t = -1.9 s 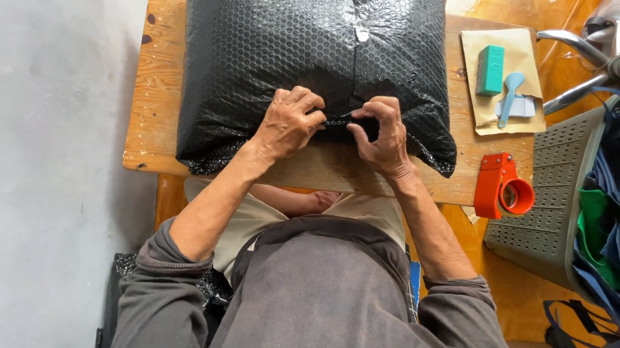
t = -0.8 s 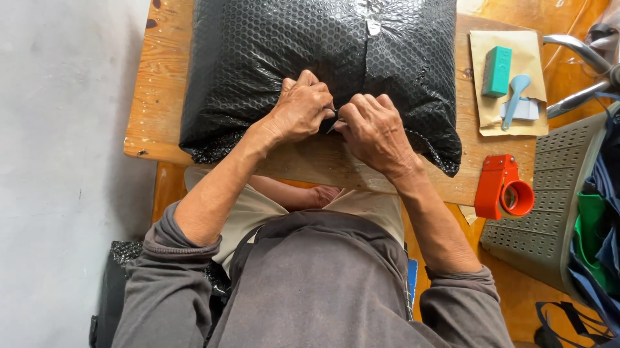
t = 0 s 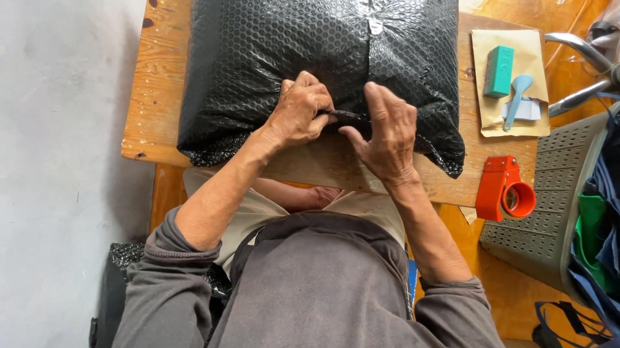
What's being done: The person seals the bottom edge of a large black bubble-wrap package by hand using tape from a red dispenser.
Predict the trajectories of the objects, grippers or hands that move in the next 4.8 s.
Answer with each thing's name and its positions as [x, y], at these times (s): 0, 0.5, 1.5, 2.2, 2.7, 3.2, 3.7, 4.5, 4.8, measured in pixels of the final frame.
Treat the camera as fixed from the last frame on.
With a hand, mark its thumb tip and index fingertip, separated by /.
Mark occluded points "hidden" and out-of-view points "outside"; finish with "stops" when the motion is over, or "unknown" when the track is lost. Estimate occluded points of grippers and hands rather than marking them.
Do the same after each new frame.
large black bubble-wrap package: [323, 64] [326, 62] [330, 62] [336, 58] [334, 56] [333, 58] [331, 59] [337, 56] [342, 58]
piece of clear tape: [336, 115] [344, 115] [347, 105] [347, 92] [343, 86] hidden hidden hidden hidden
left hand: [333, 119]/[330, 117] [337, 120]/[330, 114] [340, 111]/[326, 111] [340, 95]/[325, 65] [339, 77]/[319, 67] [333, 92]/[319, 68] [327, 97]/[318, 67] [376, 115]/[381, 102] [376, 97]/[376, 99]
right hand: [339, 123]/[368, 86] [343, 115]/[360, 90] [353, 109]/[367, 116] [345, 102]/[391, 77] [351, 80]/[396, 68] [332, 94]/[389, 70] [336, 107]/[381, 71] [377, 144]/[385, 134] [367, 130]/[380, 115]

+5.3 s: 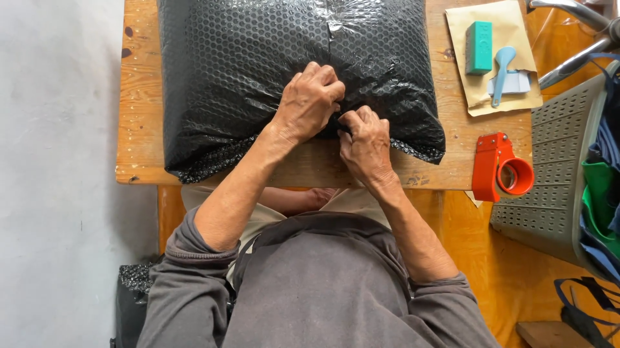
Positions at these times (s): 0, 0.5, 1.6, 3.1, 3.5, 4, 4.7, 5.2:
large black bubble-wrap package: [295, 60] [298, 62] [296, 66] [296, 64] [295, 63] [299, 68] [297, 70] [295, 72]
left hand: [337, 104]/[334, 95] [343, 103]/[339, 110] [345, 125]/[342, 125] [344, 116]/[343, 117] [350, 115]/[342, 116] stops
right hand: [343, 131]/[342, 123] [342, 127]/[347, 124] [375, 136]/[368, 136] [407, 144]/[397, 142] [404, 136]/[406, 128] [409, 154]/[436, 144] [417, 153]/[437, 150] [422, 150]/[424, 144]

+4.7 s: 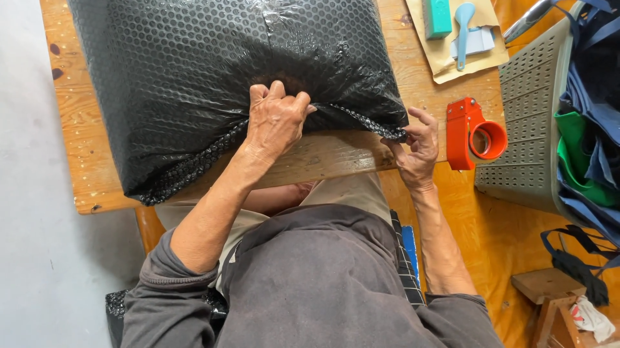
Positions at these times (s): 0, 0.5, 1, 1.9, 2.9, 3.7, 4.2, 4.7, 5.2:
left hand: [311, 105]/[299, 108] [311, 106]/[299, 108] [332, 137]/[326, 120] [379, 155]/[391, 145] [383, 152]/[384, 153] [383, 125]/[382, 120] [357, 124]/[356, 107] [322, 116]/[322, 102] [317, 113]/[310, 114]
right hand: [384, 136]/[404, 130] [390, 131]/[390, 126] [394, 141]/[410, 149] [380, 142]/[387, 133] [381, 159]/[394, 126] [394, 124]/[394, 127] [392, 125]/[395, 124] [393, 118]/[400, 122] [396, 119]/[402, 121]

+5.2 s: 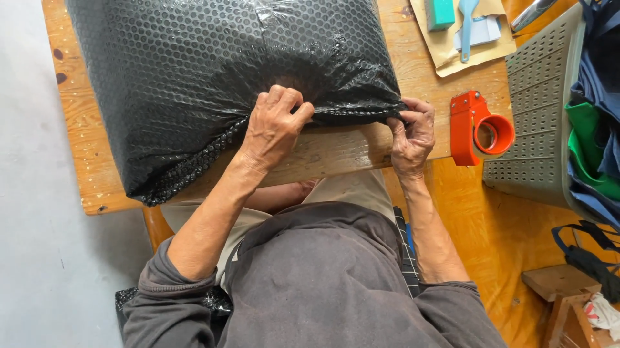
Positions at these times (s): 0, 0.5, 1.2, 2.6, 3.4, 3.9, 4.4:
large black bubble-wrap package: [237, 68] [237, 66] [236, 67] [235, 62] [222, 73] [221, 83] [221, 83]
red tape dispenser: [477, 130] [477, 130] [477, 130] [477, 130] [448, 152] [341, 203] [313, 206]
left hand: [311, 110]/[304, 111] [311, 108]/[307, 107] [318, 100]/[307, 96] [319, 96]/[301, 82] [317, 86]/[290, 81] [283, 162]/[303, 144] [294, 171]/[293, 160]
right hand: [392, 115]/[399, 116] [392, 115]/[401, 115] [401, 109]/[403, 113] [393, 113]/[398, 112] [439, 160]/[443, 165] [340, 213]/[341, 216] [315, 221]/[320, 222]

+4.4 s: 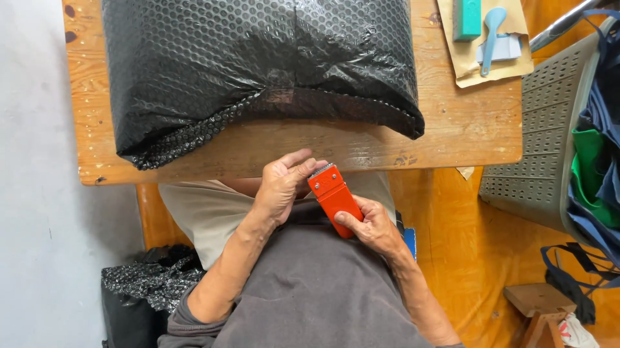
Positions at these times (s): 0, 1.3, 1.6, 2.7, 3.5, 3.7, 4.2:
red tape dispenser: [334, 197] [335, 201] [357, 184] [477, 142] stops
piece of clear tape: hidden hidden hidden [338, 169] [322, 163] [345, 151] [328, 112]
left hand: [316, 160]/[312, 150] [330, 186]/[327, 170] [368, 250]/[386, 247] [282, 170]/[317, 144] [332, 210]/[290, 137] [298, 169]/[265, 113] [313, 88]/[307, 84]
right hand: [331, 213]/[335, 215] [323, 222]/[335, 221] [346, 208]/[363, 214] [341, 172]/[346, 158] [336, 174]/[348, 147] [353, 163]/[370, 133] [339, 113]/[342, 118]

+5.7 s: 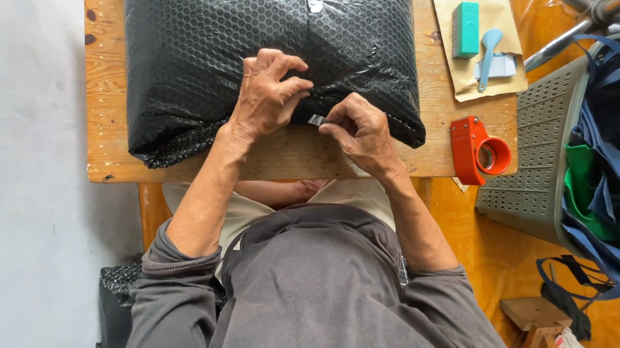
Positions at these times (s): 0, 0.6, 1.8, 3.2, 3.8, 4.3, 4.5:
piece of clear tape: [317, 121] [327, 152] [346, 105] [350, 94] stops
left hand: [308, 90]/[308, 86] [319, 97]/[316, 89] [343, 96]/[343, 81] [343, 90]/[339, 71] [343, 92]/[337, 77] [340, 86]/[335, 82] [348, 99]/[336, 83]
right hand: [320, 124]/[332, 126] [330, 153]/[343, 154] [351, 110]/[357, 105] [357, 84]/[402, 57] [354, 92]/[400, 60] [348, 98]/[391, 65] [358, 108]/[390, 64]

